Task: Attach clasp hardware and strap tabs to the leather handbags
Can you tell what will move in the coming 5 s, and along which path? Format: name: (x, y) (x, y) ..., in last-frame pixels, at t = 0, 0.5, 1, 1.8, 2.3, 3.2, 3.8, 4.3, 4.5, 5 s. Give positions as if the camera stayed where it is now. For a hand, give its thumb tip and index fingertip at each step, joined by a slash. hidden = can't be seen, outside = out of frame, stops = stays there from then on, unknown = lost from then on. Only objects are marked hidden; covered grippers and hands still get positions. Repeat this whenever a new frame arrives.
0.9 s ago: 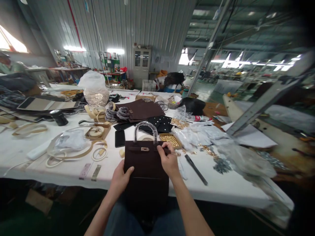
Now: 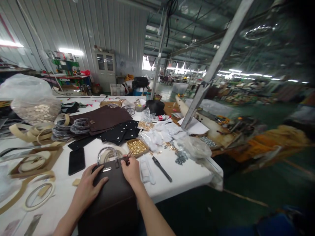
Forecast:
brown leather handbag panel with handles: (111, 200) (111, 200) (111, 198) (105, 196) stops
gold twist clasp: hidden hidden (164, 154) (114, 221) (112, 215) (111, 224) (111, 223) (112, 218) (112, 219) (111, 224)
left hand: (105, 176)/(103, 166) (105, 175)/(103, 165) (105, 175)/(104, 167) (114, 213)/(122, 215) (113, 216)/(117, 202) (111, 224)/(117, 224) (111, 222)/(118, 224) (111, 223)/(116, 215) (111, 224)/(117, 215) (110, 231)/(116, 218)
right hand: (123, 160)/(123, 156) (157, 153)/(157, 148) (164, 156)/(164, 155) (119, 213)/(112, 218) (122, 218)/(112, 216) (120, 224)/(114, 226) (119, 221)/(116, 224) (119, 225)/(117, 219) (119, 225)/(114, 221) (122, 225)/(114, 223)

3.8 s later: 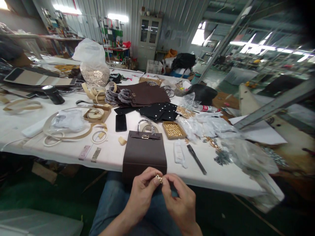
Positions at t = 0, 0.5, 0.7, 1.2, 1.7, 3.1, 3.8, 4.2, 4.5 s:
gold twist clasp: (159, 178) (159, 176) (159, 176) (159, 179) (159, 181) (159, 181) (157, 182) (155, 181) (160, 163)
left hand: (162, 178)/(165, 182) (160, 178)/(162, 175) (159, 179)/(162, 176) (161, 183)/(163, 177) (162, 184)/(162, 179) (157, 183)/(161, 182) (156, 183)/(160, 183) (154, 180)/(157, 181) (152, 171)/(151, 157)
right hand: (166, 180)/(163, 181) (164, 183)/(163, 178) (164, 183)/(161, 178) (167, 185)/(162, 180) (165, 185)/(162, 182) (161, 184)/(160, 181) (161, 184)/(157, 181) (158, 183)/(154, 180) (161, 165)/(158, 161)

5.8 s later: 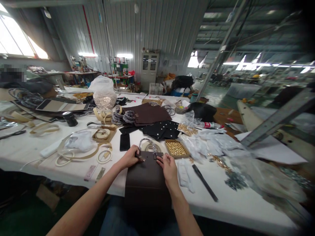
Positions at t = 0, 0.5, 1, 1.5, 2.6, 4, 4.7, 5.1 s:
brown leather handbag panel with handles: (147, 182) (150, 185) (154, 186) (154, 186) (153, 188) stops
gold twist clasp: (161, 157) (161, 156) (160, 159) (159, 162) (157, 163) (154, 165) stops
left hand: (144, 158)/(138, 154) (143, 153)/(142, 149) (145, 157)/(146, 158) (146, 158)/(146, 158) (144, 162)/(145, 159) (142, 161)/(142, 162) stops
right hand: (165, 155)/(164, 156) (161, 157)/(163, 155) (163, 161)/(158, 158) (161, 163)/(158, 162) (158, 167)/(154, 168) (159, 169)/(154, 167) (157, 167)/(157, 171) (160, 164)/(160, 162)

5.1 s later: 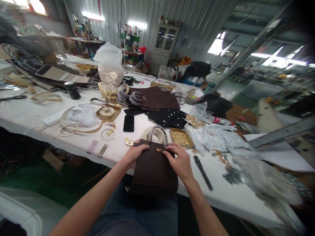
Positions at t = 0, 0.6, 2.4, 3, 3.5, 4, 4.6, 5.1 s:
brown leather handbag panel with handles: (155, 171) (157, 177) (207, 202) (212, 223) outside (184, 203) (154, 195) (154, 161)
gold twist clasp: (159, 150) (160, 157) hidden hidden hidden hidden hidden hidden
left hand: (150, 145)/(148, 144) (154, 157)/(148, 146) (205, 214)/(215, 207) (262, 228)/(231, 138) outside/(239, 225) (163, 173)/(182, 157) (147, 172)/(141, 166) (154, 130)/(148, 129)
right hand: (166, 149)/(166, 147) (164, 156)/(166, 151) unknown

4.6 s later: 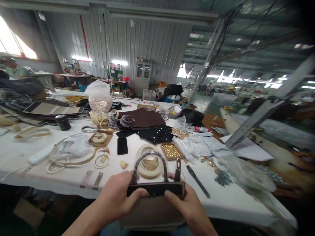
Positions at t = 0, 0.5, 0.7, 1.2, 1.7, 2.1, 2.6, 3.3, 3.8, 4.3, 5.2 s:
brown leather handbag panel with handles: (154, 211) (151, 180) (151, 186) (149, 188) stops
small grey metal backing plate: hidden hidden hidden hidden hidden hidden hidden (222, 176) (163, 161) (147, 159) (145, 160)
left hand: (144, 189)/(138, 185) (145, 149)/(139, 149) (144, 155)/(139, 153) (142, 158)/(139, 154) unknown
right hand: (167, 189)/(166, 176) (159, 150)/(163, 150) (158, 155)/(162, 154) (157, 160)/(163, 156) (158, 161)/(164, 159) (178, 164)/(179, 161) (229, 183)/(223, 178) (223, 178)/(222, 173) (165, 162)/(163, 161) (150, 159)/(148, 159) (150, 161)/(146, 160)

